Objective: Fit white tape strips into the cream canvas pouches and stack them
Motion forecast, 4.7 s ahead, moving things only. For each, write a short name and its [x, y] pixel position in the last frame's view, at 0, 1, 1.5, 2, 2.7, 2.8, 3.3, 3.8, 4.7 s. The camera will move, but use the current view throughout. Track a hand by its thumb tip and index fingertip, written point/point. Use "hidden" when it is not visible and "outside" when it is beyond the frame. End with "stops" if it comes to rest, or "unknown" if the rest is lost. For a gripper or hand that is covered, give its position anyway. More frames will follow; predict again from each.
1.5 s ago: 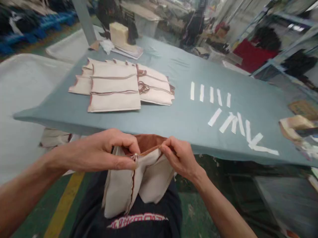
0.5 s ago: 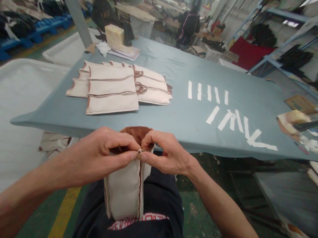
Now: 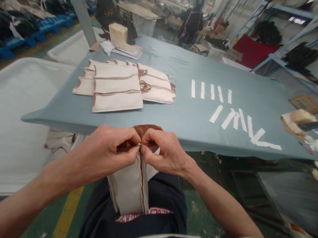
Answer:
cream canvas pouch with brown lining: [130, 177] [141, 168] [141, 168] [136, 173] [134, 180] [131, 181] [132, 182] [143, 178] [141, 175]
left hand: [133, 147]/[135, 154] [127, 146]/[143, 156] [140, 148]/[139, 154] [132, 147]/[133, 158] [137, 149]/[139, 158] [139, 149]/[138, 158] [138, 136]/[121, 153] [149, 155]/[135, 158] [144, 142]/[133, 155]
right hand: [144, 147]/[149, 150] [144, 152]/[150, 151] [150, 151]/[151, 155] [145, 153]/[149, 159] [139, 152]/[156, 155] [137, 153]/[159, 157] [161, 153]/[177, 165] [159, 139]/[167, 150] [138, 140]/[149, 150]

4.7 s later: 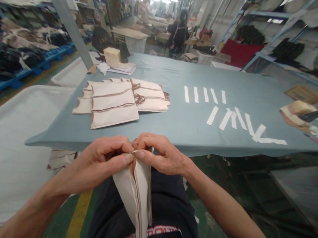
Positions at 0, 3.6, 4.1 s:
cream canvas pouch with brown lining: [135, 188] [156, 145] [139, 176]
white tape strip: [186, 94] [172, 114] [147, 146]
left hand: [137, 154]/[128, 169] [152, 129]/[149, 136] [139, 149]/[138, 156]
right hand: [130, 153]/[143, 161] [178, 104]/[174, 116] [147, 137]/[148, 150]

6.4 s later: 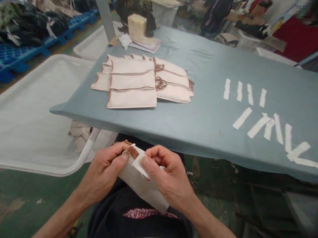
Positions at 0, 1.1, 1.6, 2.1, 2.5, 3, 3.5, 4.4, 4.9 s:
cream canvas pouch with brown lining: [142, 182] [140, 153] [144, 154] [147, 155] [145, 155] [138, 153] [144, 168] [149, 178] [146, 180]
white tape strip: [141, 166] [146, 143] [150, 144] [156, 146] [157, 147] [156, 165] [159, 181] [160, 196] [154, 195]
left hand: [129, 152]/[135, 163] [140, 143]/[147, 147] [144, 142]/[151, 144] [146, 144]/[150, 147] [149, 146]/[149, 150] [141, 151]/[146, 161] [143, 158]/[147, 172] [145, 157]/[153, 170] [140, 158]/[154, 166]
right hand: [136, 158]/[142, 166] [145, 137]/[148, 143] [147, 137]/[151, 144] [149, 137]/[151, 143] [149, 138]/[149, 142] [140, 149]/[151, 151] [139, 166]/[154, 157] [144, 170]/[158, 160] [153, 168]/[163, 167]

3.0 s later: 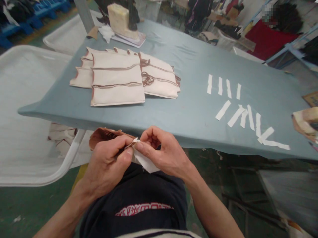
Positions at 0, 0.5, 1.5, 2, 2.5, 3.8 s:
cream canvas pouch with brown lining: [127, 149] [133, 163] [138, 171] [136, 173] [143, 179] [137, 176]
white tape strip: [146, 159] [149, 173] [151, 186] [145, 187] [133, 198] [148, 199]
left hand: [130, 146]/[136, 156] [132, 153]/[137, 167] [134, 151]/[142, 163] [129, 153]/[143, 159] [126, 159]/[140, 163] [131, 159]/[120, 167]
right hand: [129, 145]/[140, 147] [127, 160]/[144, 152] [133, 164]/[147, 154] [142, 161]/[152, 159] [134, 166]/[137, 164] [146, 164]/[145, 168]

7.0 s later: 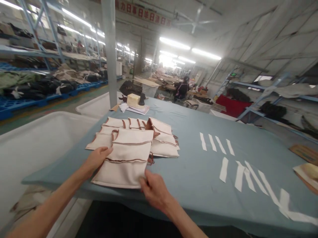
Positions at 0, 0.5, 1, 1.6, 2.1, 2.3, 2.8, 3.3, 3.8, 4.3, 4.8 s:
cream canvas pouch with brown lining: [127, 157] [128, 192] [158, 210] outside outside outside outside outside outside outside outside
right hand: [140, 178]/[140, 183] outside [171, 193]/[168, 192] outside outside outside outside outside outside outside outside

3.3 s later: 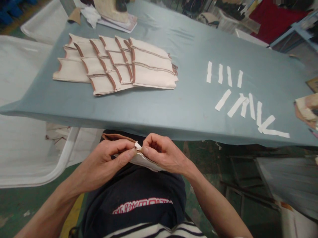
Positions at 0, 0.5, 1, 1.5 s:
cream canvas pouch with brown lining: [139, 155] [134, 151] [133, 153] [134, 146]
left hand: [136, 149]/[140, 159] [132, 146]/[134, 156] [133, 140]/[129, 153] [135, 142]/[139, 150]
right hand: [138, 150]/[145, 153] [135, 154]/[141, 154] [132, 152]/[139, 151] [137, 145]/[147, 149]

